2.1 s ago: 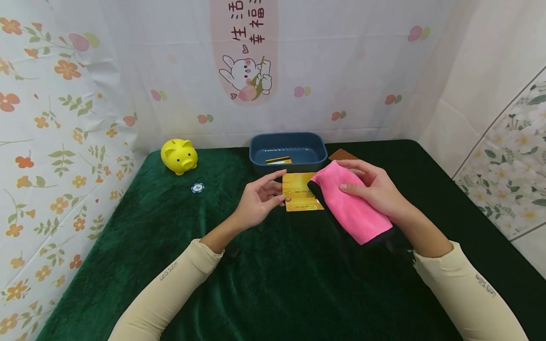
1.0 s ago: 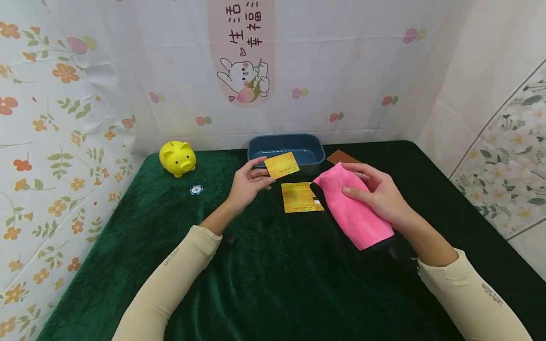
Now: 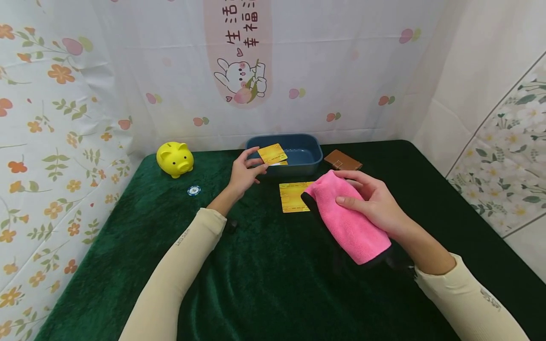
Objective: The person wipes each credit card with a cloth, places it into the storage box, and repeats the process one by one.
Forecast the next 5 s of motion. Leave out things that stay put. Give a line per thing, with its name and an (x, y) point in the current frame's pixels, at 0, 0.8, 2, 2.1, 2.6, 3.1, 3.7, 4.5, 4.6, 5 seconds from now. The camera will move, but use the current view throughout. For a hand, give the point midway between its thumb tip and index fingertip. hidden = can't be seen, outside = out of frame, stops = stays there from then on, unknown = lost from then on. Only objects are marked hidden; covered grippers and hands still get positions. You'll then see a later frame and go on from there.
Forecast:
pink cloth with black trim: (346, 218) (344, 217) (348, 220) (349, 220) (348, 217) (347, 201) stops
left hand: (265, 155) (264, 159) (284, 191) (286, 195) (290, 202) stops

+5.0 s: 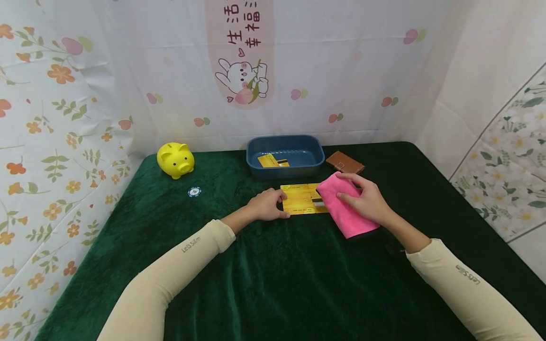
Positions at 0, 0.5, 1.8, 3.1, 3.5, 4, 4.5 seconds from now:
pink cloth with black trim: (346, 206) (348, 208) (341, 218) (336, 213) (338, 211) (340, 209) (337, 206)
gold credit card: (299, 207) (298, 207) (290, 194) (297, 188) (299, 189) (302, 193) (301, 193)
left hand: (291, 208) (290, 209) (282, 193) (288, 190) (289, 191) (293, 193) (294, 192)

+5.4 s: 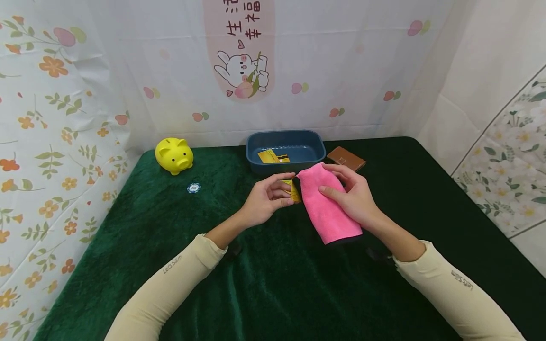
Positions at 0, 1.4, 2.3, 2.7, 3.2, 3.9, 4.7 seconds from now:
pink cloth with black trim: (328, 204) (341, 213) (354, 199) (359, 197) (356, 202) (353, 204) (353, 205)
gold credit card: (296, 191) (303, 182) (304, 186) (303, 182) (304, 181) (306, 185) (308, 190)
right hand: (326, 176) (335, 185) (353, 170) (359, 168) (354, 172) (349, 176) (348, 176)

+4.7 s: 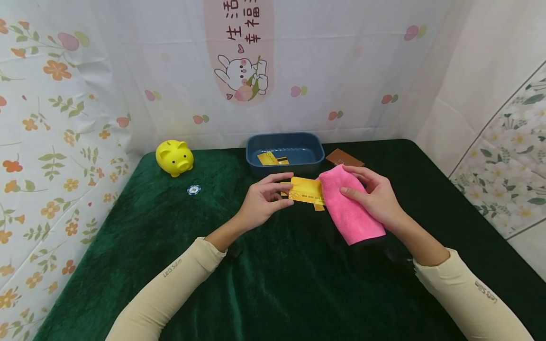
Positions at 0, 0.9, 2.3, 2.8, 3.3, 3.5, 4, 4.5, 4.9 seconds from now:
pink cloth with black trim: (351, 206) (349, 206) (351, 204) (356, 196) (347, 202) (345, 203) (346, 205) (347, 200) (341, 200)
gold credit card: (307, 191) (296, 183) stops
left hand: (296, 194) (280, 181) (287, 185) (288, 186) (291, 186) (293, 187) stops
right hand: (346, 177) (345, 177) (349, 175) (358, 169) (350, 173) (348, 175) (347, 177) (346, 173) (339, 172)

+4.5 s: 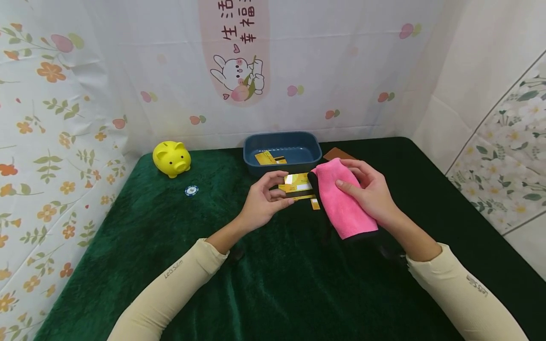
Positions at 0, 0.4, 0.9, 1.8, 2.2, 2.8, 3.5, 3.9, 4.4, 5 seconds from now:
pink cloth with black trim: (344, 199) (337, 199) (333, 199) (323, 205) (323, 210) (332, 213) (344, 202) (348, 196) (348, 200) (346, 203)
gold credit card: (299, 185) (295, 185) (295, 187) (289, 185) (290, 180) (296, 181) (298, 185) (297, 184) (287, 172) (275, 159)
left hand: (293, 188) (293, 187) (296, 189) (294, 189) (292, 188) (290, 187) (289, 189) (287, 188) (279, 175) (268, 161)
right hand: (343, 172) (335, 171) (330, 172) (319, 176) (317, 184) (326, 187) (341, 175) (347, 169) (348, 172) (345, 176)

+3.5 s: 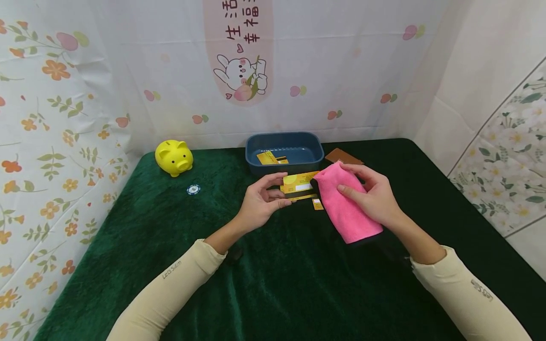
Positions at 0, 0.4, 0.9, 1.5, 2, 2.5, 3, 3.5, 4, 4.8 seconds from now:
gold credit card: (301, 185) (300, 184) (289, 172) (277, 159) (271, 153) (271, 152) (270, 158) (275, 158) stops
left hand: (291, 189) (289, 188) (282, 175) (270, 161) (265, 154) (264, 151) (268, 156) (273, 158) (284, 165) (291, 182)

